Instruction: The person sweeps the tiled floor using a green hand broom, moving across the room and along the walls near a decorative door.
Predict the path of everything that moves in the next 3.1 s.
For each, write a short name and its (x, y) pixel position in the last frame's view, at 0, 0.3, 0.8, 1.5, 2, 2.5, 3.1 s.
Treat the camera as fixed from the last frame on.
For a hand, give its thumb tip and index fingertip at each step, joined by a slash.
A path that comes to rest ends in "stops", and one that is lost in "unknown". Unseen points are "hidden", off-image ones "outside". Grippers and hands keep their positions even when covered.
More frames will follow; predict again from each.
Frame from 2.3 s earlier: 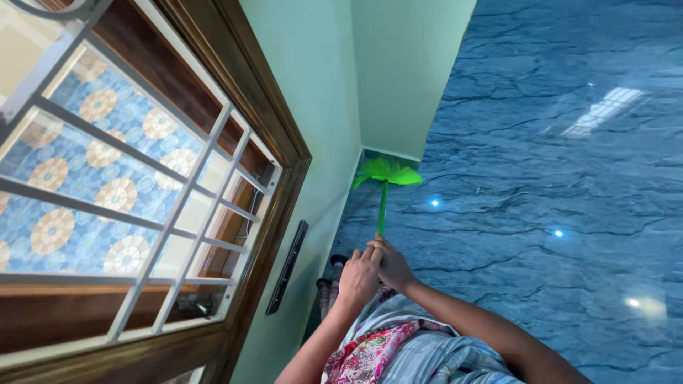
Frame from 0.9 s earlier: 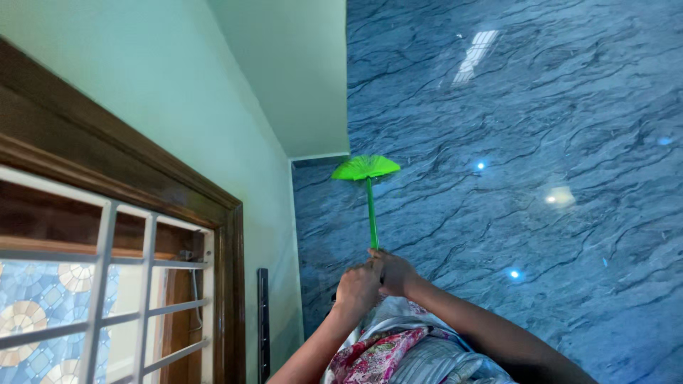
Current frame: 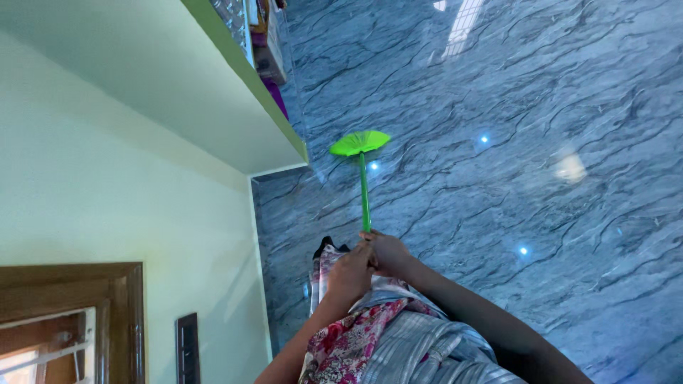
green long-handled broom: (363, 165) (366, 143) (349, 63) (355, 15) outside outside outside
left hand: (373, 266)/(372, 258) (379, 230)/(377, 219) (355, 133)/(353, 122) (348, 86)/(351, 74) (388, 27)/(389, 20) outside outside
right hand: (368, 271)/(364, 256) (371, 239)/(367, 221) (351, 150)/(348, 139) (348, 107)/(344, 98) (381, 47)/(376, 40) (399, 31)/(395, 21) outside

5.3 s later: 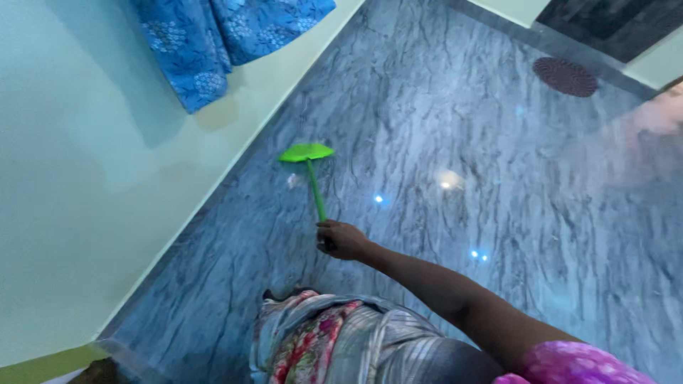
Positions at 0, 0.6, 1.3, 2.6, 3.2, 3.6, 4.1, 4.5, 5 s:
green long-handled broom: (312, 171) (302, 141) (332, 91) (383, 1) outside outside outside outside outside
left hand: (301, 382)/(228, 348) (269, 201)/(260, 175) (330, 142)/(332, 125) (373, 49)/(378, 29) outside outside outside outside outside
right hand: (320, 250)/(323, 243) (299, 222)/(296, 216) (321, 165)/(323, 162) (365, 55)/(367, 50) (375, 14)/(378, 4) outside outside outside outside

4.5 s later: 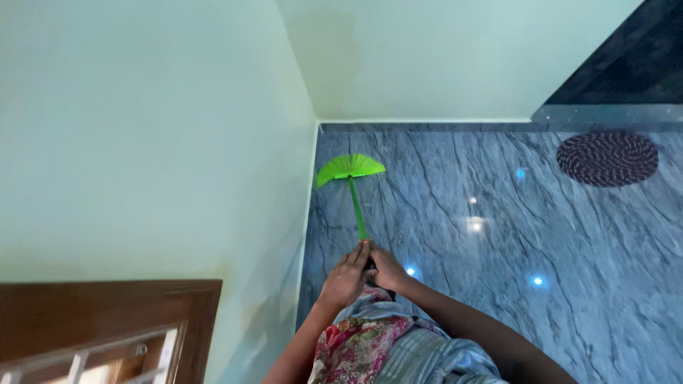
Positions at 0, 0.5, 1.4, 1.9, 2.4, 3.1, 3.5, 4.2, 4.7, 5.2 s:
green long-handled broom: (353, 188) (387, 124) (544, 125) (551, 115) (506, 136) (453, 149) (422, 137) (374, 211) (349, 296) (418, 305)
left hand: (372, 274)/(363, 241) (388, 211)/(383, 179) (537, 194)/(545, 177) (555, 203)/(565, 189) (545, 209)/(547, 200) (485, 191)/(484, 190) (442, 226)/(433, 200) (420, 291)/(418, 280) (431, 344)/(424, 333) outside
right hand: (362, 269)/(359, 247) (382, 212)/(380, 198) (538, 192)/(544, 191) (516, 204)/(527, 195) (480, 246)/(474, 226) (440, 240)/(428, 228) (412, 234)/(404, 215) (397, 302)/(387, 287) (411, 350)/(403, 342) outside

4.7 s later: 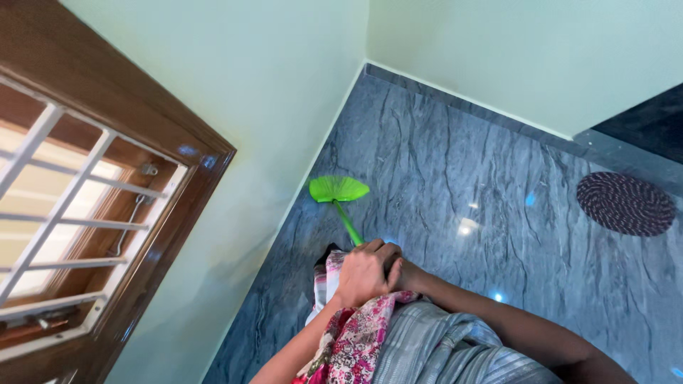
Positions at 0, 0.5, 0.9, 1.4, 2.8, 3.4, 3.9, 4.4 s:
green long-handled broom: (339, 208) (398, 235) (502, 283) (411, 352) outside outside outside outside
left hand: (397, 262)/(395, 253) (413, 335)/(413, 312) outside/(489, 379) outside outside outside outside unknown
right hand: (374, 277)/(368, 269) (378, 326)/(377, 317) (430, 367)/(431, 357) outside outside outside outside outside

